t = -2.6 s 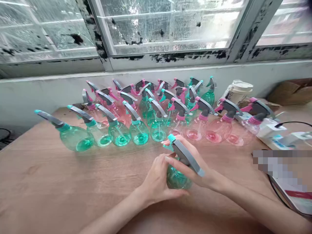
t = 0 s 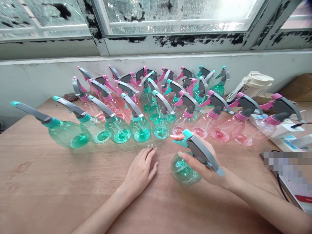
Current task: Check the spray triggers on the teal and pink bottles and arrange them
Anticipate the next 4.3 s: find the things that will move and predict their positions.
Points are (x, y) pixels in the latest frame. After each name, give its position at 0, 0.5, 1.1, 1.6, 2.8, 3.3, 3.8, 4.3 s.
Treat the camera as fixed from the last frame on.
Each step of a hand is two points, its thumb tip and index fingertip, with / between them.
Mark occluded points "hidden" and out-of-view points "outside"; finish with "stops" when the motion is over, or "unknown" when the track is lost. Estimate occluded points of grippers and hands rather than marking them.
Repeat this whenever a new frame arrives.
right hand: (181, 156)/(176, 141) (183, 153)/(181, 151) (183, 156)/(178, 144) (183, 157)/(178, 144) (183, 160)/(177, 141) (184, 161)/(179, 147) (183, 157)/(178, 146) (184, 158)/(178, 140)

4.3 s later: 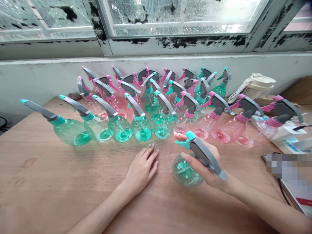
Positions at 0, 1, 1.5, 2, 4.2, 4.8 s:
teal spray bottle: (191, 164) (191, 166) (191, 165) (191, 165) hidden (36, 142)
teal spray bottle: (68, 129) (68, 129) (68, 129) (68, 129) (62, 141) (73, 139)
right hand: (184, 157)/(179, 139) (184, 156)/(180, 149) (184, 156)/(178, 141) (184, 157)/(178, 143) (52, 156)/(62, 144) (48, 142)/(56, 130)

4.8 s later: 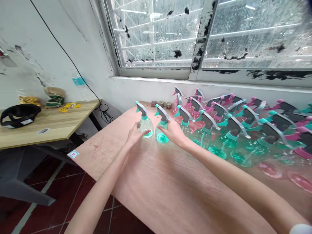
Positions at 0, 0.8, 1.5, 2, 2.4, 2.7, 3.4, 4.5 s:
teal spray bottle: (145, 124) (149, 118) stops
teal spray bottle: (163, 129) (207, 166) outside outside outside outside outside outside
left hand: (150, 130)/(142, 123) (164, 152)/(160, 145) outside/(285, 192) (243, 189)/(241, 168) stops
right hand: (159, 126)/(162, 119) (201, 167)/(208, 160) outside (311, 184)/(307, 171) outside/(311, 177) outside/(311, 174) outside/(296, 165) outside/(305, 168)

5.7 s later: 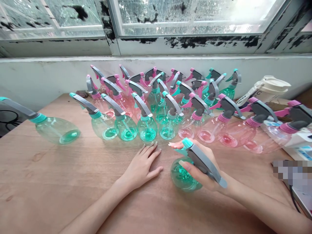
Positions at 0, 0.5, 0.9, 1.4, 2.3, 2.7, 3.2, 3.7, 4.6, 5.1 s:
teal spray bottle: (188, 169) (188, 169) (189, 170) (189, 171) (189, 171) (190, 171) (180, 175) (82, 194) (78, 135) (78, 130)
left hand: (161, 168)/(162, 150) (161, 169)/(162, 151) (162, 168)/(162, 151) (162, 169)/(161, 151) (162, 168)/(162, 151) (161, 168)/(162, 150) (177, 200)/(174, 162) (94, 199)/(92, 173) (81, 138)/(70, 130) (80, 134)/(69, 126)
right hand: (181, 164)/(176, 148) (182, 164)/(176, 150) (181, 165)/(179, 158) (184, 174)/(177, 152) (182, 171)/(178, 158) (184, 169)/(177, 152) (173, 180)/(166, 155) (34, 230)/(51, 175) (110, 167)/(112, 167) (123, 195)/(119, 197)

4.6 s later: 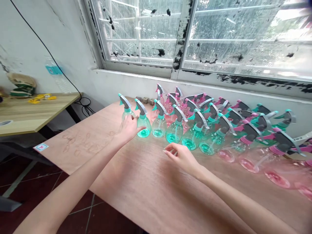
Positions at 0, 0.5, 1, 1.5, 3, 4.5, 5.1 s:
teal spray bottle: (159, 124) (159, 124) (159, 124) (160, 123) (238, 174) (245, 169) (243, 168)
left hand: (145, 125)/(139, 118) (145, 123)/(139, 115) (165, 123)/(153, 118) (166, 124)/(153, 121) (246, 194)/(227, 168) (204, 171)/(204, 159) (204, 171)/(204, 159)
right hand: (166, 152)/(165, 153) (172, 178)/(168, 178) (192, 197)/(185, 180) (202, 196)/(194, 178) (240, 160)/(238, 145) (243, 155)/(237, 157) (241, 157)/(232, 151)

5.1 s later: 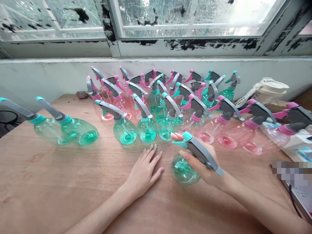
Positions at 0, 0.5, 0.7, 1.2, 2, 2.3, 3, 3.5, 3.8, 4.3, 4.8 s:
right hand: (183, 153)/(176, 146) (182, 153)/(176, 140) (182, 154)/(175, 143) (181, 155)/(176, 143) (183, 155)/(175, 140) (183, 155)/(174, 141) (183, 158)/(177, 149) (183, 158)/(178, 148) (184, 158)/(179, 148) (182, 161)/(179, 150) (182, 161)/(176, 146)

